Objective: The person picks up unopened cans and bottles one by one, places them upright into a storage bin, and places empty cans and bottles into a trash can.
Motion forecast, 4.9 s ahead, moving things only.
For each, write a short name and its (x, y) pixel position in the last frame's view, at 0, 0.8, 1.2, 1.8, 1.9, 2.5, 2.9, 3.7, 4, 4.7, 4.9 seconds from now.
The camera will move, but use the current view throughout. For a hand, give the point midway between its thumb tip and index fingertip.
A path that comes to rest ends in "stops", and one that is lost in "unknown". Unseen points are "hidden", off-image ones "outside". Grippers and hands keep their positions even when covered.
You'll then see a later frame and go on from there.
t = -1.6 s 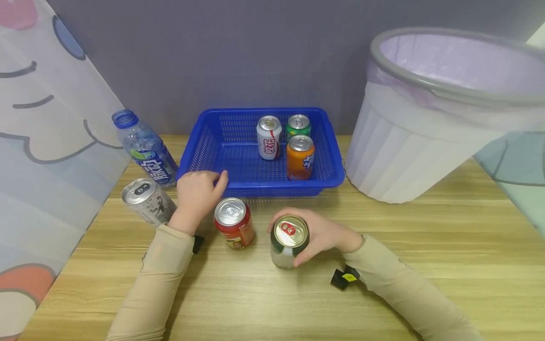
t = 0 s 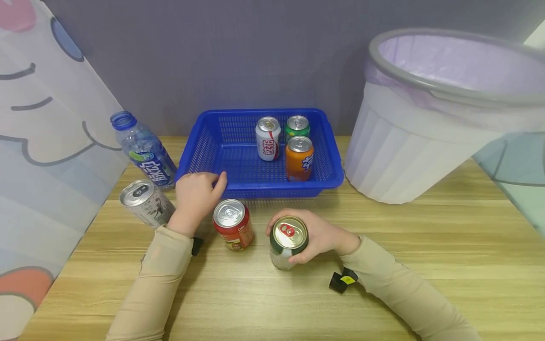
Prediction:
green and white can with gold lid: (288, 243) (290, 237) (294, 229) (298, 222) (298, 221) (298, 213) (301, 209) (299, 190) (298, 182) (290, 155) (288, 153)
right hand: (278, 249) (280, 245) (284, 234) (288, 224) unknown

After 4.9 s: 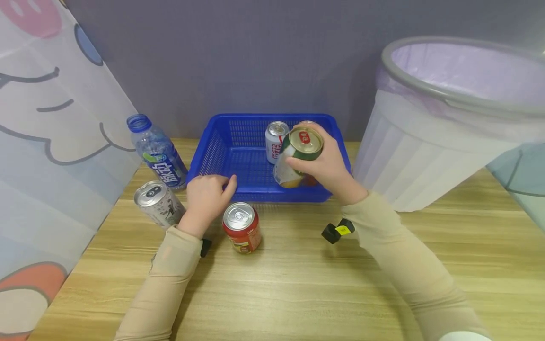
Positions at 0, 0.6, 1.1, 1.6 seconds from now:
green and white can with gold lid: (297, 157) (287, 158) (278, 160) (274, 163)
right hand: (290, 142) (280, 146) (270, 148) (264, 153)

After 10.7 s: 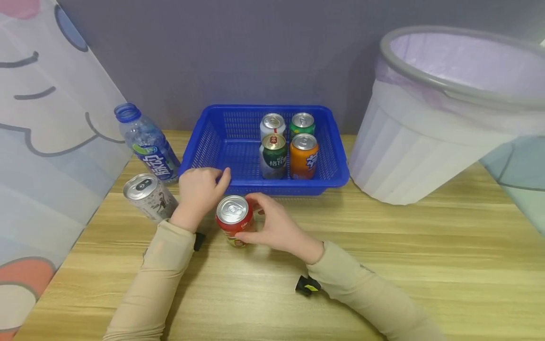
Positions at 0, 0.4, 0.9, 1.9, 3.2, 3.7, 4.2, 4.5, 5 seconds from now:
red can with yellow label: (236, 222) (235, 221) (234, 221) (241, 222) (248, 216) (248, 216) (255, 202) (258, 198) (260, 183)
right hand: (236, 220) (229, 220) (223, 220) (228, 221) (235, 210) (236, 209) (243, 196) (246, 190) (247, 173)

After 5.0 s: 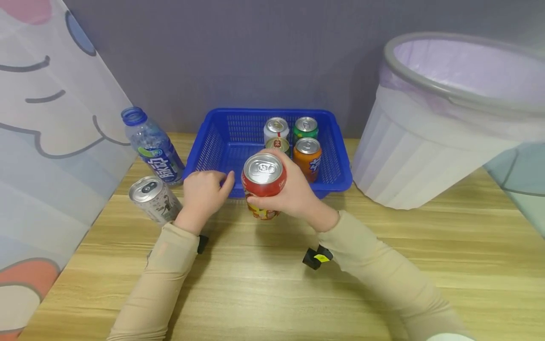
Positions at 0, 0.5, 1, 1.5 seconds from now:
red can with yellow label: (264, 187) (266, 171) (263, 163) (258, 158)
right hand: (251, 177) (253, 158) (252, 146) (253, 139)

